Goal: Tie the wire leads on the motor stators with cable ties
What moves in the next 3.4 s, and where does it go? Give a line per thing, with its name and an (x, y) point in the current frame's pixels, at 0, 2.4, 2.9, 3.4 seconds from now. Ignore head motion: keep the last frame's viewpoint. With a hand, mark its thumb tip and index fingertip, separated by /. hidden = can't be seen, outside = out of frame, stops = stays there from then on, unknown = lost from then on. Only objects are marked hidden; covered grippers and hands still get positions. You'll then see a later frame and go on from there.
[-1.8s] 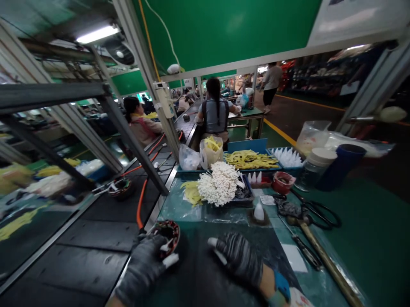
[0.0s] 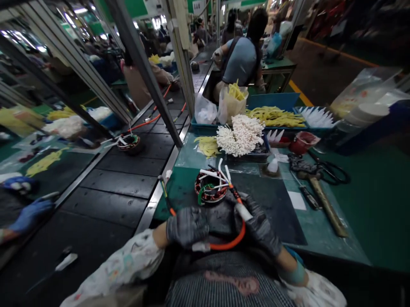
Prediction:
motor stator with orange cable: (211, 188) (208, 196) (215, 197) (219, 190)
left hand: (206, 243)/(205, 229) (203, 195)/(205, 193) (211, 217)/(214, 197) (234, 193)/(240, 190)
right hand: (237, 203)/(233, 194) (210, 194)/(212, 193) (220, 197)/(221, 194) (261, 181)/(250, 167)

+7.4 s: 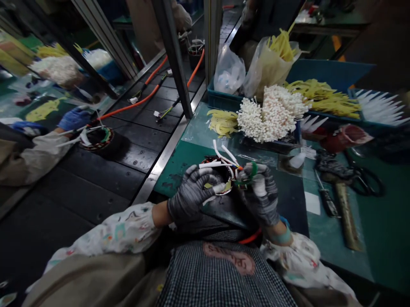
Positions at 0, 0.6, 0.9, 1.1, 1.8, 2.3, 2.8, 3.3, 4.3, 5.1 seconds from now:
motor stator with orange cable: (218, 177) (214, 176) (224, 192) (222, 194) (230, 194) (231, 195) (244, 198) (247, 195) (228, 170) (226, 172)
left hand: (215, 194)/(224, 185) (212, 191)/(225, 159) (214, 214)/(228, 174) (213, 213)/(224, 176) (222, 212)/(243, 184) (231, 220)/(236, 189) (242, 212)/(251, 186) (241, 210)/(254, 184) (225, 182)/(230, 180) (225, 191)/(228, 182)
right hand: (246, 175)/(239, 167) (208, 188)/(207, 180) (212, 216)/(210, 200) (210, 215)/(207, 199) (231, 202)/(241, 178) (231, 206)/(242, 183) unknown

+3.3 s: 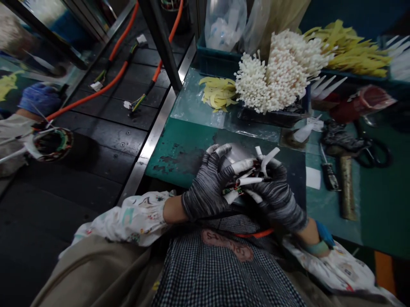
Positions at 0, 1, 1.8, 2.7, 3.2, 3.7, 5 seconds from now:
motor stator with orange cable: (245, 175) (224, 148) (222, 150) (220, 151) (219, 149) (220, 155) (223, 149)
left hand: (238, 190)/(253, 163) (221, 162)/(226, 160) (220, 171)/(224, 162) (229, 169)/(226, 162) (228, 167)/(226, 167) (228, 170)/(228, 164) (222, 169)/(226, 164)
right hand: (247, 187)/(241, 179) (250, 138)/(245, 124) unknown

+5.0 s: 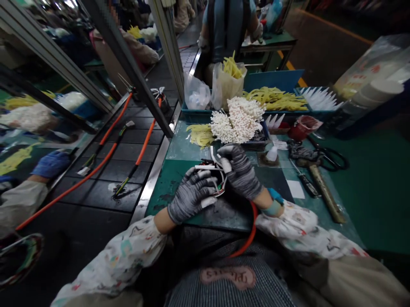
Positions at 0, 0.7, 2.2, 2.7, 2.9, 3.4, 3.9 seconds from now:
motor stator with orange cable: (211, 179) (213, 184) (215, 183) (215, 183) (215, 182) (214, 183) (209, 188)
white cable tie: (224, 181) (232, 190) (237, 172) (237, 171) (237, 171) (236, 171) (240, 170)
left hand: (215, 197)/(217, 192) (200, 199)/(203, 194) (218, 204)/(213, 195) (217, 203)/(216, 187) (217, 204)/(217, 186) (216, 203)/(214, 192) (217, 205)/(214, 199)
right hand: (219, 161)/(215, 155) (222, 156)/(221, 147) unknown

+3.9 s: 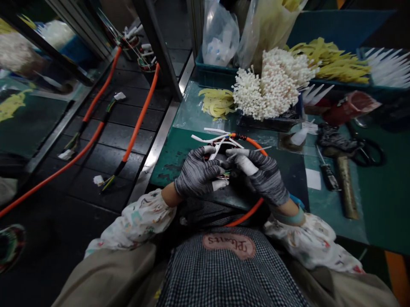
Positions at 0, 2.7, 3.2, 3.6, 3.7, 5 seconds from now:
motor stator with orange cable: (221, 164) (228, 160) (228, 184) (230, 183) (230, 182) (261, 165)
white cable tie: (263, 148) (258, 163) (264, 203) (261, 198) (260, 196) (269, 202)
white cable tie: hidden (220, 185) (231, 219) (233, 218) (234, 218) hidden
small white glue bottle: (299, 136) (246, 193) (247, 203) (248, 202) (250, 202) (294, 181)
left hand: (226, 182)/(224, 176) (227, 153)/(227, 136) (217, 191)/(223, 169) unknown
right hand: (235, 156)/(225, 155) (242, 200)/(243, 190) (242, 208)/(239, 193) (242, 206)/(236, 193) (247, 206)/(242, 193) (283, 182)/(284, 174)

